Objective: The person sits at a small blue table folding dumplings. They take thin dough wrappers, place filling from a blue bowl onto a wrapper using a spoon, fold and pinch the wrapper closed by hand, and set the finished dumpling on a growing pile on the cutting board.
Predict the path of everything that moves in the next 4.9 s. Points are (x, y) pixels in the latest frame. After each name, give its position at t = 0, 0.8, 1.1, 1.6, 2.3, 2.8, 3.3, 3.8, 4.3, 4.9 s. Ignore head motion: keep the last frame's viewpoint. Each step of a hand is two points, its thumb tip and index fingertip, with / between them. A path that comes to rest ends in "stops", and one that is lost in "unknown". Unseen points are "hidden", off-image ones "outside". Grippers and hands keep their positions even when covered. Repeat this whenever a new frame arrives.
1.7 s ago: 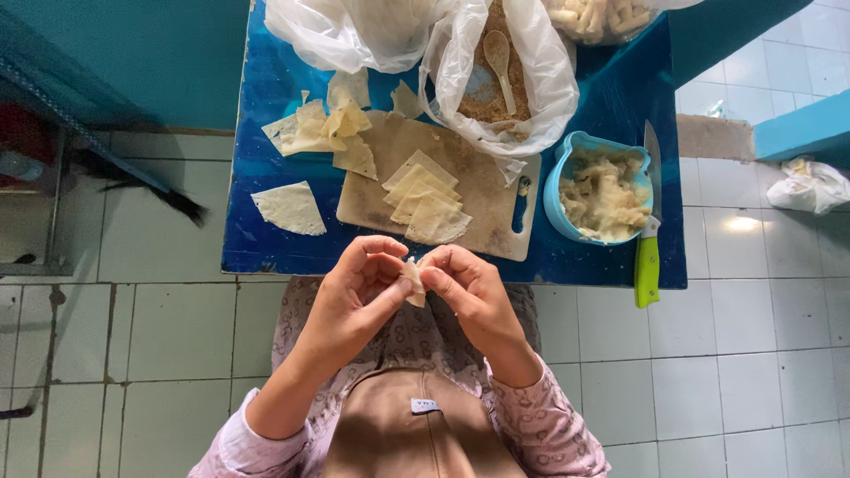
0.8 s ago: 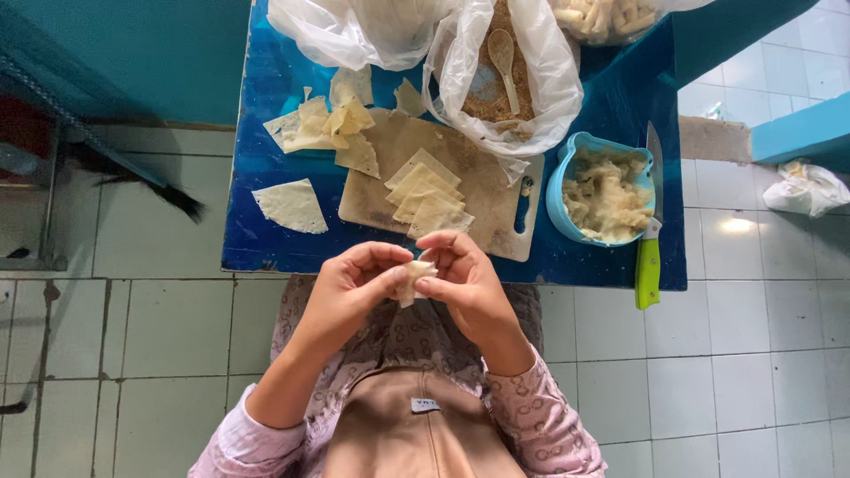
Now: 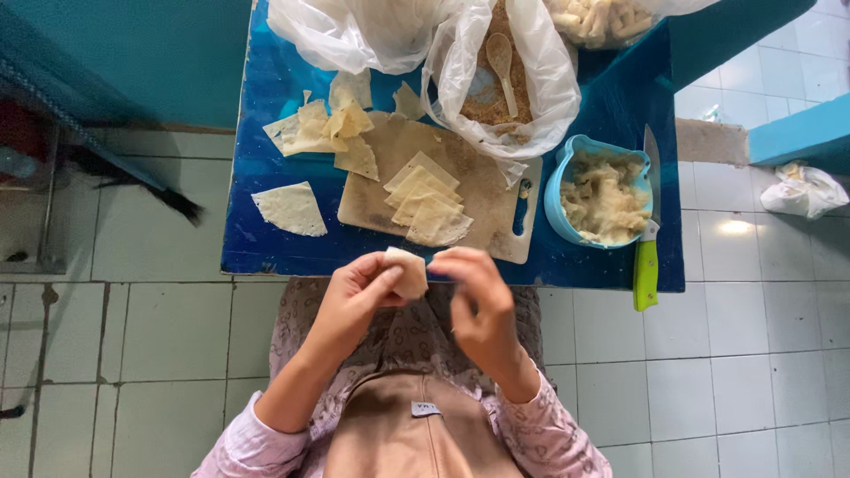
thin dough wrapper: (406, 272) (430, 226) (439, 228) (439, 228) (439, 228) (439, 228) (439, 228) (439, 228) (427, 229) (429, 228)
left hand: (396, 272)/(411, 265) (417, 232)/(405, 233) (397, 237)/(390, 224) (412, 244)/(411, 238) (424, 245)/(424, 221) (425, 242)/(423, 219) (424, 247)/(424, 223) (422, 249)/(422, 227) (413, 205)/(400, 203) (424, 195)/(409, 192)
right hand: (463, 292)/(438, 269) (445, 223)/(448, 217) (564, 251)/(581, 225) (529, 260)/(512, 234) (480, 222)/(425, 199) (475, 164)/(424, 133) (471, 173)/(427, 133) (483, 194)/(483, 142) (456, 238)/(476, 179) (458, 236)/(476, 178)

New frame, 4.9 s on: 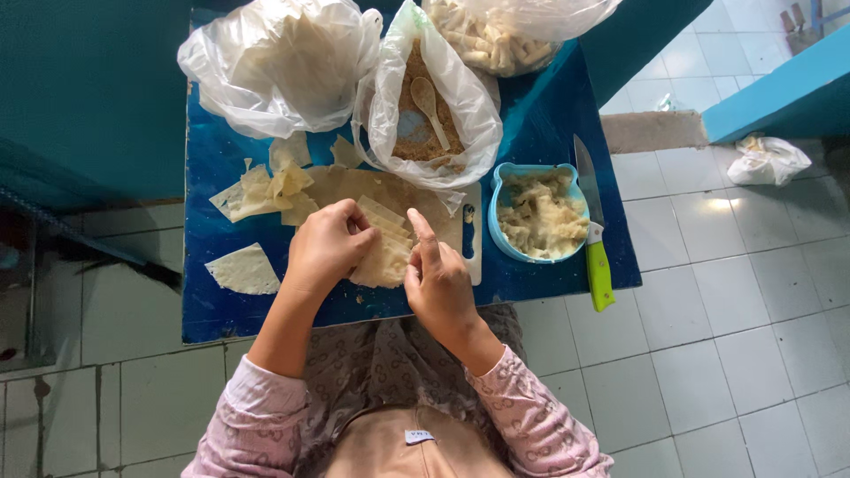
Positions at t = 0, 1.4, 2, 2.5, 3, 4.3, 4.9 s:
small cream plastic spoon: (430, 110) (428, 103) (433, 143) (439, 140) (479, 243) (476, 253) (446, 259)
thin dough wrapper: (382, 262) (445, 268) (444, 270) (441, 268) (441, 269) (439, 246) (437, 244)
left hand: (374, 231)/(361, 230) (428, 282)/(410, 280) (422, 277)/(415, 273) (416, 266)/(414, 250) (416, 264)/(414, 244) (418, 242)/(406, 222) (414, 245)/(405, 224)
right hand: (413, 263)/(415, 208) (445, 128)/(448, 123) (454, 135)/(450, 134) (479, 137)/(466, 133) (530, 253)/(518, 245) (525, 261)/(513, 254) (468, 310)/(457, 284)

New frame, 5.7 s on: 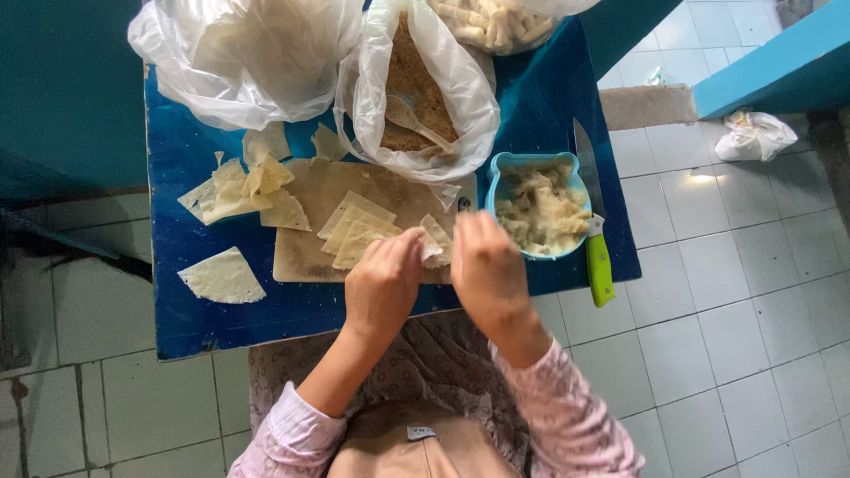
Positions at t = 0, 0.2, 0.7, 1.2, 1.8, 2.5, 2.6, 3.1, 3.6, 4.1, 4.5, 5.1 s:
thin dough wrapper: (434, 243) (434, 244) (428, 241) (427, 239) (427, 235) (425, 237) (423, 238) (422, 234) (421, 233) (423, 229) (424, 212) (425, 194)
left hand: (421, 246)/(419, 232) (420, 258)/(420, 247) (417, 255)/(416, 238) (412, 267)/(416, 249) (416, 252)/(418, 244) (417, 242)/(410, 236) (408, 248)/(409, 235) (406, 282)/(405, 253) (405, 282)/(404, 251) (396, 286)/(403, 250) (390, 289)/(403, 247) (390, 284)/(394, 246)
right hand: (453, 230)/(455, 222) (453, 250)/(461, 251) (441, 249)/(445, 224) (435, 259)/(434, 246) (433, 249)/(433, 242) (425, 257)/(427, 245) (427, 253)/(428, 245) (428, 247)/(425, 231) (423, 248)/(423, 237) (431, 244)/(426, 222) (431, 233)/(434, 185) (433, 199)/(436, 186)

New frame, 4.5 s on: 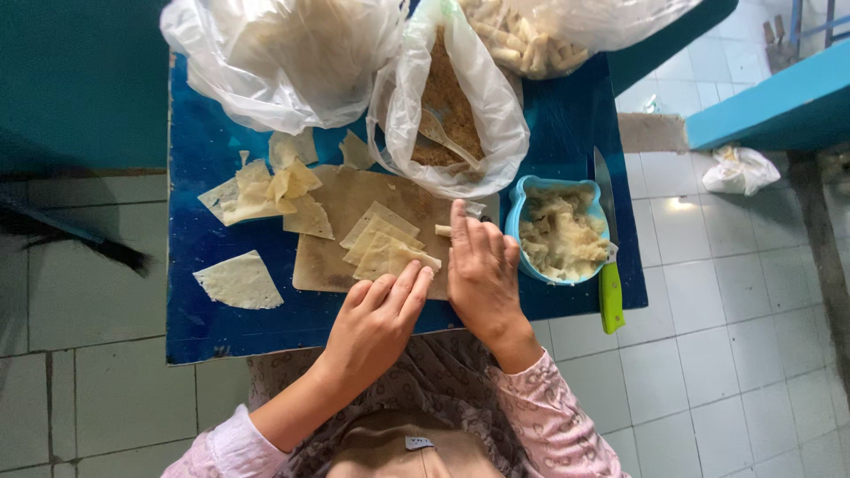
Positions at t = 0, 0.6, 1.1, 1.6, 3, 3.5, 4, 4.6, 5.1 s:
thin dough wrapper: (445, 231) (452, 215) hidden hidden hidden hidden hidden hidden hidden
thin dough wrapper: (404, 260) (404, 260) (410, 268) (437, 265) (444, 262) (440, 299) (450, 253) (444, 268) (444, 268)
left hand: (407, 306)/(424, 266) (409, 302)/(419, 266) (363, 274)/(355, 260) (373, 262)/(370, 253) (436, 273)/(431, 264) (427, 287)/(434, 290) (419, 260)/(424, 250) (408, 279)/(401, 263) (422, 274)/(411, 276)
right hand: (450, 251)/(458, 205) (460, 220)/(465, 208) (550, 96)/(550, 94) (457, 265)/(466, 263) (468, 252)/(470, 246) (457, 282)/(457, 274) (481, 253)/(479, 244) (471, 170)/(473, 168) (464, 152)/(461, 149)

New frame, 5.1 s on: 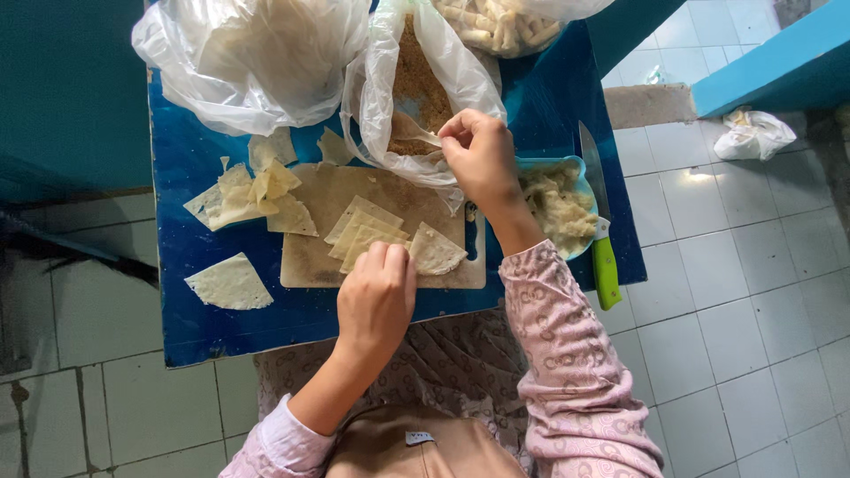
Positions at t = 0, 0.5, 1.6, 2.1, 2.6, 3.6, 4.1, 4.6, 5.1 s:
small cream plastic spoon: (420, 133) (436, 135) (441, 274) (418, 105) stops
thin dough wrapper: (434, 251) (434, 251) (430, 251) (425, 252) (422, 250) (422, 247) (425, 241) (421, 242) (418, 239)
left hand: (413, 260)/(401, 263) (405, 258)/(399, 239) (409, 256)/(393, 225) (421, 259)/(411, 241) (419, 260)/(410, 254) (409, 280)/(413, 258) (422, 254)/(409, 249) (411, 267)/(410, 257) (410, 256)/(407, 250)
right hand: (448, 136)/(444, 133) (478, 134)/(472, 131) (464, 328)/(457, 308) (451, 216)/(454, 186) (443, 245)/(446, 236) (445, 278)/(432, 258) (432, 260)/(432, 255) (431, 263)/(429, 258) (427, 260)/(425, 250)

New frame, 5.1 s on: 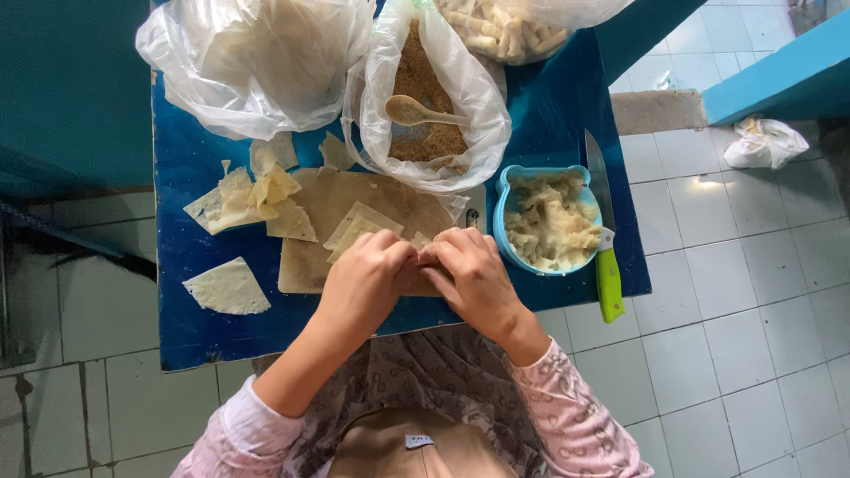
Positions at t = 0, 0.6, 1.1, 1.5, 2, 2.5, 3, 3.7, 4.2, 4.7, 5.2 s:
small cream plastic spoon: (421, 114) (421, 114) (421, 114) (421, 114) (421, 114) (421, 114) (421, 114) (415, 121) (423, 134) (444, 133) (439, 140)
thin dough wrapper: (420, 247) (427, 278) (434, 279) hidden hidden hidden hidden hidden hidden hidden hidden
thin dough wrapper: (372, 256) (372, 256) (372, 256) (372, 256) (372, 256) (372, 256) (387, 251) (430, 254) stops
left hand: (411, 264)/(408, 258) (412, 312)/(417, 277) (414, 303)/(422, 276) (413, 301)/(427, 260) (330, 247)/(277, 200) (334, 227)/(325, 219) (347, 237)/(338, 237) (406, 267)/(395, 264) (403, 264)/(393, 264) (411, 268)/(395, 262) (409, 258)/(399, 261)
right hand: (428, 269)/(427, 258) (439, 305)/(434, 278) (455, 306)/(441, 270) (441, 309)/(437, 265) (432, 258)/(432, 245) outside (423, 248)/(430, 246) (443, 122)/(447, 121) (447, 117)/(443, 116) (471, 118)/(468, 117) (470, 125)/(466, 125)

